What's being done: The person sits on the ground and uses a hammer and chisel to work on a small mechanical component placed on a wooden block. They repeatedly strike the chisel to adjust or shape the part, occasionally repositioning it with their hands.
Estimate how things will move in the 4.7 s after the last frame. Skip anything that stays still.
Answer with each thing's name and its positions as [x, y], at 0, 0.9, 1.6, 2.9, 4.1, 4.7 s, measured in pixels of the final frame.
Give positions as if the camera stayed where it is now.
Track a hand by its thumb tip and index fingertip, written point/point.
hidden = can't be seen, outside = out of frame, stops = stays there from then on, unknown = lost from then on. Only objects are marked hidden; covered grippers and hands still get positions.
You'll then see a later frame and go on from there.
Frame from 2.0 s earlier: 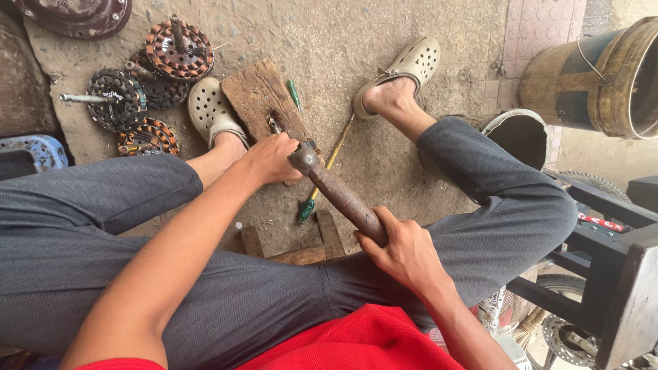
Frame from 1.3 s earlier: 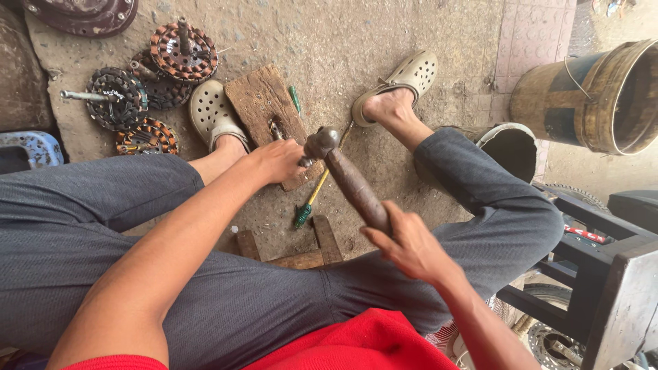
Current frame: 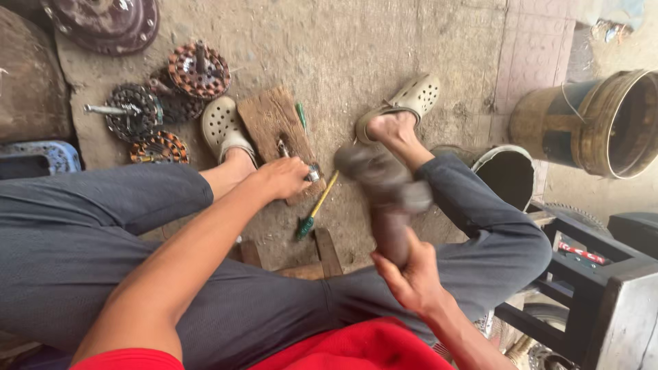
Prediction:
ball-peen hammer with wooden handle: [389, 216] [393, 228] [348, 214] [346, 215] [409, 224] [406, 223]
small copper-wound stator with shaft: [306, 171] [306, 171] [306, 171] hidden hidden [292, 182]
left hand: [306, 185]/[297, 179] [301, 189]/[297, 184] [303, 186]/[297, 181] [301, 188]/[286, 182] [318, 167]/[317, 170] [292, 174]/[290, 164]
right hand: [377, 251]/[384, 241] [372, 250]/[382, 264] [369, 254]/[382, 248] [360, 251]/[369, 243] [398, 252]/[402, 261] [395, 250]/[400, 262]

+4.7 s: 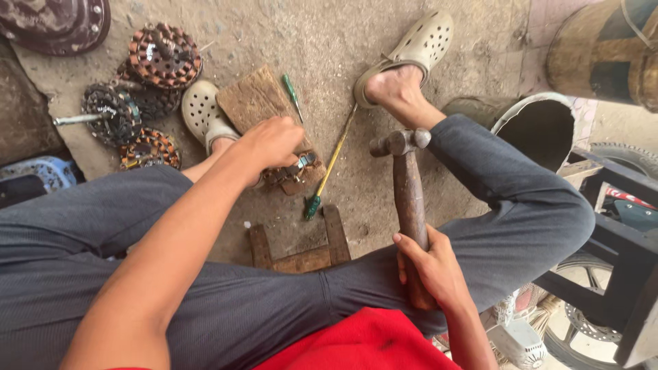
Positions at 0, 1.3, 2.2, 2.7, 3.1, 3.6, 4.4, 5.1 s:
ball-peen hammer with wooden handle: [409, 206] [411, 202] [409, 202] [407, 200] [373, 180] [363, 171] [337, 199] [434, 199]
blue-handled chisel: hidden hidden hidden [302, 161] [285, 158] [298, 157] [289, 155] [282, 153]
left hand: [290, 159]/[287, 148] [298, 180]/[294, 167] [292, 174]/[291, 165] [302, 166]/[296, 131] [295, 163]/[287, 162] [301, 167]/[297, 153] [306, 164]/[300, 157] [295, 157]/[293, 150]
right hand: [397, 236]/[404, 248] [397, 233]/[405, 245] [395, 231]/[401, 242] [395, 229]/[401, 242] [385, 228]/[398, 224] [377, 227]/[377, 200] [363, 231]/[377, 216] [431, 231]/[435, 234]

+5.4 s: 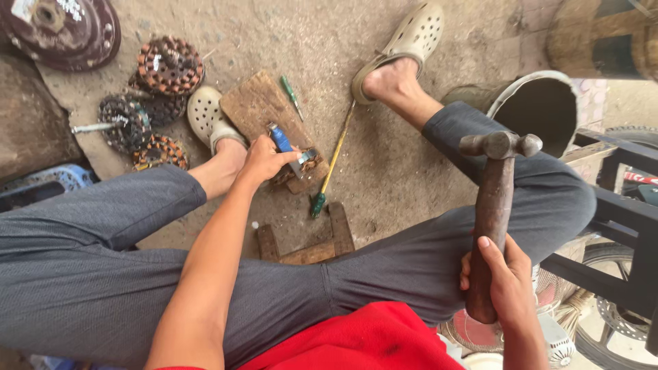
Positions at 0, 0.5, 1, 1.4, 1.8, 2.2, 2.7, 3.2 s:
ball-peen hammer with wooden handle: [493, 214] [482, 199] [477, 188] [472, 190] [373, 186] [344, 189] [437, 206] [423, 199]
blue-handled chisel: [286, 150] [270, 133] [299, 140] [330, 155] [315, 157] [291, 144] [259, 126] [284, 139]
left hand: [299, 157]/[295, 153] [286, 137]/[284, 134] [304, 147]/[297, 143] [315, 157]/[318, 152] [313, 161]/[308, 155] [312, 158]/[306, 154] [272, 129]/[266, 123] [297, 144]/[290, 146]
right hand: [484, 239]/[473, 237] [478, 221]/[467, 222] [475, 210]/[467, 215] [466, 210]/[460, 213] [379, 219]/[390, 206] [356, 222]/[372, 221] [433, 227]/[421, 229] [424, 214]/[415, 220]

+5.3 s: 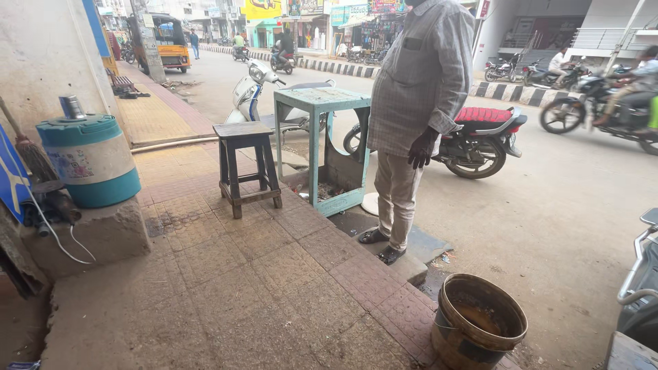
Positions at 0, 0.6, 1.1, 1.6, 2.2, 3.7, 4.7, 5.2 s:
left hand: [64, 253]/[60, 264] [178, 324]/[172, 333] outside outside outside outside outside outside

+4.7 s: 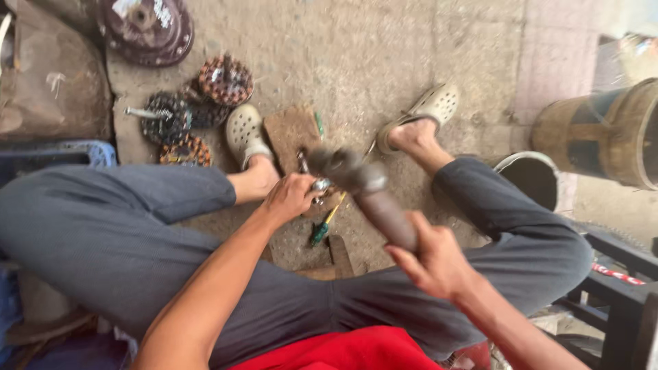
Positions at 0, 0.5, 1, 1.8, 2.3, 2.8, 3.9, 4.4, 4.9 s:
ball-peen hammer with wooden handle: [378, 206] [364, 223] [406, 198] [394, 199] [398, 191] [396, 190] [365, 149] stops
blue-handled chisel: [320, 186] [315, 188] [312, 189] hidden hidden [297, 171] [353, 184] [336, 194] hidden
left hand: [318, 195]/[314, 192] [313, 185]/[314, 178] [313, 199]/[307, 190] [342, 165]/[322, 174] [298, 159]/[277, 162] [282, 170]/[279, 168] [346, 196]/[335, 192] [304, 193]/[304, 186] [321, 191]/[318, 200]
right hand: [381, 249]/[390, 225] [386, 249]/[395, 227] [417, 248]/[424, 242] [396, 222]/[403, 228] [401, 214]/[407, 221] [393, 209]/[402, 218] [353, 184]/[343, 188] [343, 197]/[340, 199] [331, 187]/[334, 199]

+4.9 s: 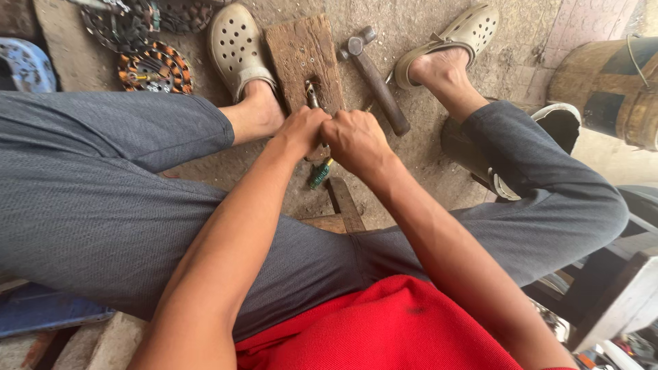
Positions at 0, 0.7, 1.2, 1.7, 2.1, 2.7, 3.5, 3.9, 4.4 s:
blue-handled chisel: hidden hidden [353, 165] [342, 159] [349, 152] [341, 147] [336, 142] [326, 144] [323, 148]
left hand: [322, 129]/[318, 140] [331, 122]/[322, 119] [327, 125]/[322, 122] [322, 125]/[322, 116] [321, 125]/[320, 118] [321, 126]/[319, 117] [320, 123]/[318, 117] [319, 124]/[316, 118] [321, 156]/[340, 113]
right hand: [341, 127]/[343, 141] [324, 173]/[328, 149] [363, 170]/[355, 170] [349, 173]/[345, 172] [360, 165]/[357, 156] [352, 168]/[346, 153] [342, 161]/[334, 148] [339, 171]/[332, 158] [331, 164]/[328, 149]

